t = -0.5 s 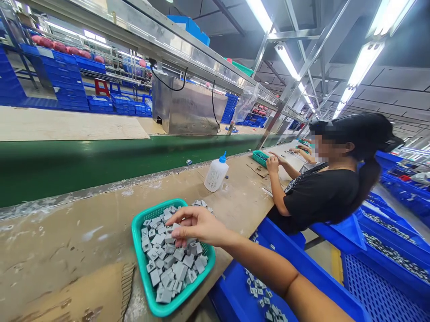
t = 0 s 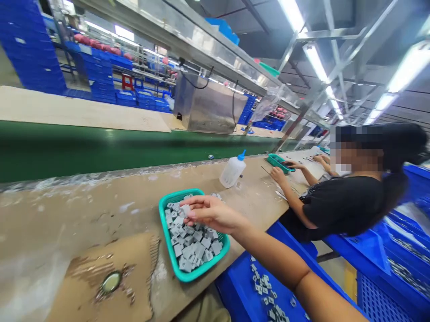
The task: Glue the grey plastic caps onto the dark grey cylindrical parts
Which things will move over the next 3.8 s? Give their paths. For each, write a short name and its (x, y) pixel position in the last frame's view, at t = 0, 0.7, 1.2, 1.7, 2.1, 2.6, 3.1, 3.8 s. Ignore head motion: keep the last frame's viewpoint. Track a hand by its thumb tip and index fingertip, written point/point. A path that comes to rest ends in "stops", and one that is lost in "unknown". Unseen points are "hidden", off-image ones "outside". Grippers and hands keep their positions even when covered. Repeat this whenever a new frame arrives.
grey plastic cap: (185, 210) (116, 270) (109, 290) (108, 291) (112, 289) (143, 312) (158, 289) (179, 254)
dark grey cylindrical part: hidden outside outside outside outside (132, 319) (143, 293) (166, 270)
right hand: (190, 215)/(182, 205) (113, 280)/(118, 269) (109, 294)/(110, 283) (106, 295)/(109, 283) (107, 293)/(116, 286) outside/(150, 308) (154, 303)/(161, 289) (185, 261)/(176, 252)

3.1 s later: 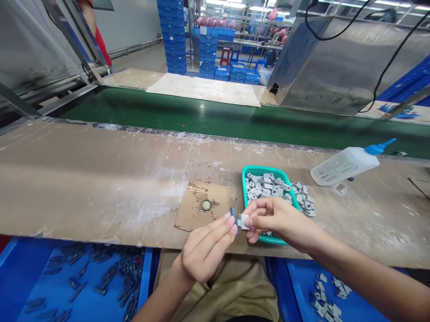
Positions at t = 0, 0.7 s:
grey plastic cap: (245, 222) (267, 208)
dark grey cylindrical part: (234, 217) (249, 214)
left hand: (226, 238)/(237, 230) (254, 218)/(245, 214)
right hand: (243, 228)/(244, 224) (273, 216)/(264, 206)

